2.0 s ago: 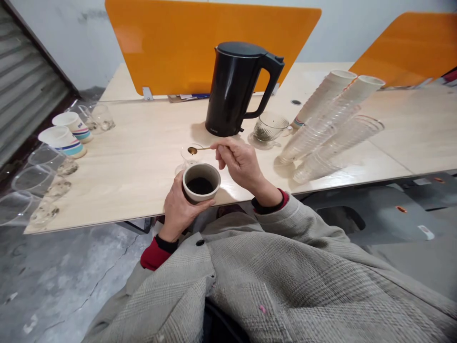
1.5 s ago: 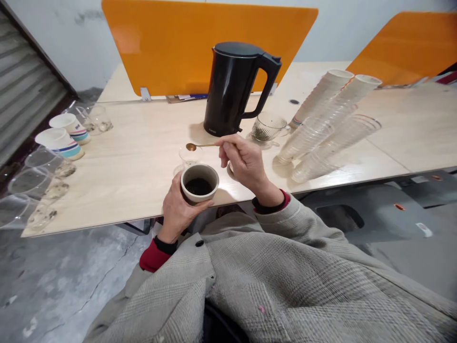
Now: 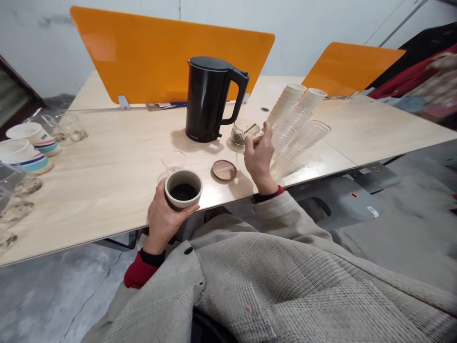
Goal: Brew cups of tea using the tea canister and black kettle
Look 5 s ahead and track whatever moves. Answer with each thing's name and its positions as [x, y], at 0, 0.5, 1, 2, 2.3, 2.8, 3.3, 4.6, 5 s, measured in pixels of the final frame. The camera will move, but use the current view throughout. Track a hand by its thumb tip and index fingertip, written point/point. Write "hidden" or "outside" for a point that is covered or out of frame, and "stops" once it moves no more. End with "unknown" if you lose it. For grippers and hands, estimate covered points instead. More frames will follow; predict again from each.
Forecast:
beige ceramic tea canister: [183, 192] [190, 198] [190, 205] [122, 155] [158, 138] [164, 140] stops
round wooden lid: [224, 171] [219, 168] [183, 196] [107, 137] [154, 125] [163, 130] stops
left hand: [196, 204]/[168, 177] [203, 210]/[171, 184] [203, 208]/[178, 184] [135, 156]/[100, 140] [166, 143]/[148, 126] [174, 149]/[157, 128] [174, 148]/[160, 127] [174, 176]/[165, 145] [175, 181]/[156, 152]
right hand: [246, 136]/[257, 123] [214, 172]/[216, 152] [180, 212]/[169, 179] [211, 169]/[203, 165] [188, 175]/[187, 157] [175, 178]/[169, 161] [178, 181]/[170, 155] [230, 100]/[233, 91] [233, 84]/[227, 92]

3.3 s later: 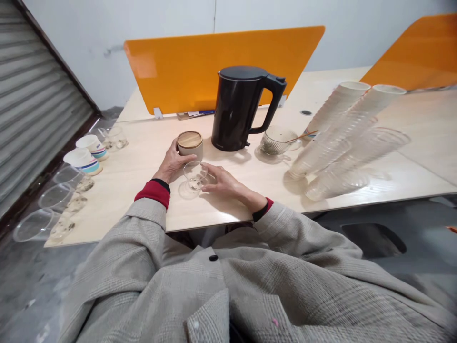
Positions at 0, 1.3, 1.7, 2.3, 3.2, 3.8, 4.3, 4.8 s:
black electric kettle: [236, 109] [236, 109] [237, 112] [267, 164] [259, 183] [256, 179] [258, 174] [257, 173]
left hand: [199, 157]/[187, 136] [196, 186]/[190, 154] [197, 193]/[181, 163] [262, 201]/[224, 160] [243, 201]/[235, 188] [238, 197]/[235, 186] [235, 193]/[234, 179] [235, 190]/[235, 180]
right hand: [201, 190]/[194, 164] [262, 108]/[266, 97] [266, 91]/[259, 99] [330, 128]/[345, 146] [249, 112]/[257, 134] [231, 110]/[244, 132] [234, 104]/[244, 122] [219, 107]/[233, 122]

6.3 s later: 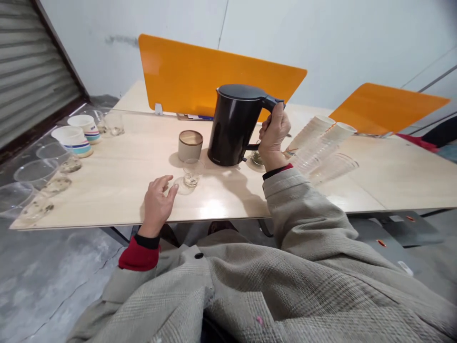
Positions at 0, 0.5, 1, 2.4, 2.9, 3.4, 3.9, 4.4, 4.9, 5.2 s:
left hand: [175, 184]/[173, 178] [181, 184]/[173, 171] [193, 185]/[182, 162] [179, 186]/[175, 173] stops
right hand: [284, 102]/[271, 119] [279, 121]/[270, 113] [197, 177]/[195, 162] [204, 189]/[208, 174] stops

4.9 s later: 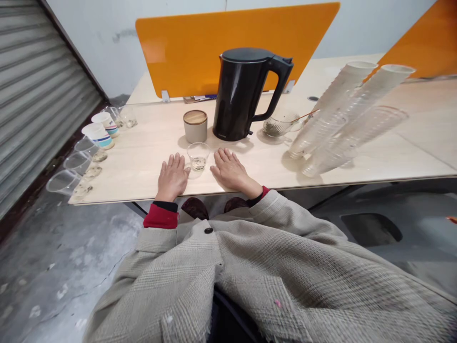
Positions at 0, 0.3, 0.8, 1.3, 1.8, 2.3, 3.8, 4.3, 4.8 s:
long golden spoon: [299, 118] [299, 118] [299, 118] [299, 118] [299, 118] [299, 118] [296, 118] [312, 97] [335, 68]

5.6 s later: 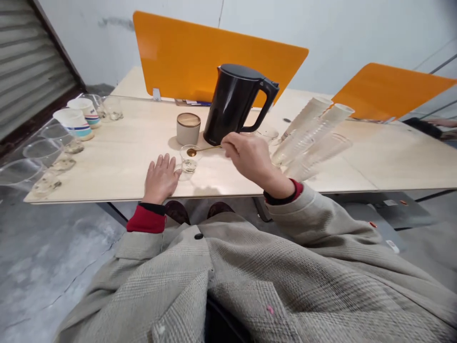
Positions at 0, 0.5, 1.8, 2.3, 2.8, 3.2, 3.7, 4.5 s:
long golden spoon: [210, 149] [201, 154] [296, 107] [269, 133] stops
right hand: [226, 143]/[221, 149] [211, 144]/[209, 154] [314, 104]/[313, 106] [271, 127]/[273, 130] [217, 164]/[220, 148] [202, 171]/[206, 158] [202, 171]/[206, 158] unknown

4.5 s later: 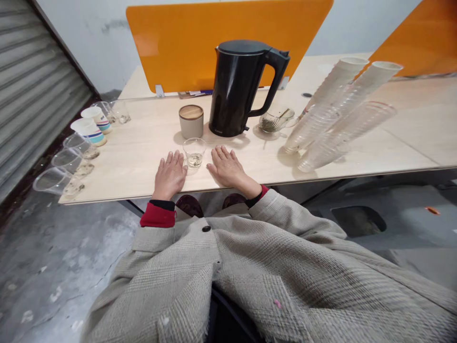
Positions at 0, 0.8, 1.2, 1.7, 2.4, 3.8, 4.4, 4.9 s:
clear plastic cup: [194, 153] [194, 153] [194, 153] [194, 153] [195, 154] [120, 128] [117, 124] [118, 124]

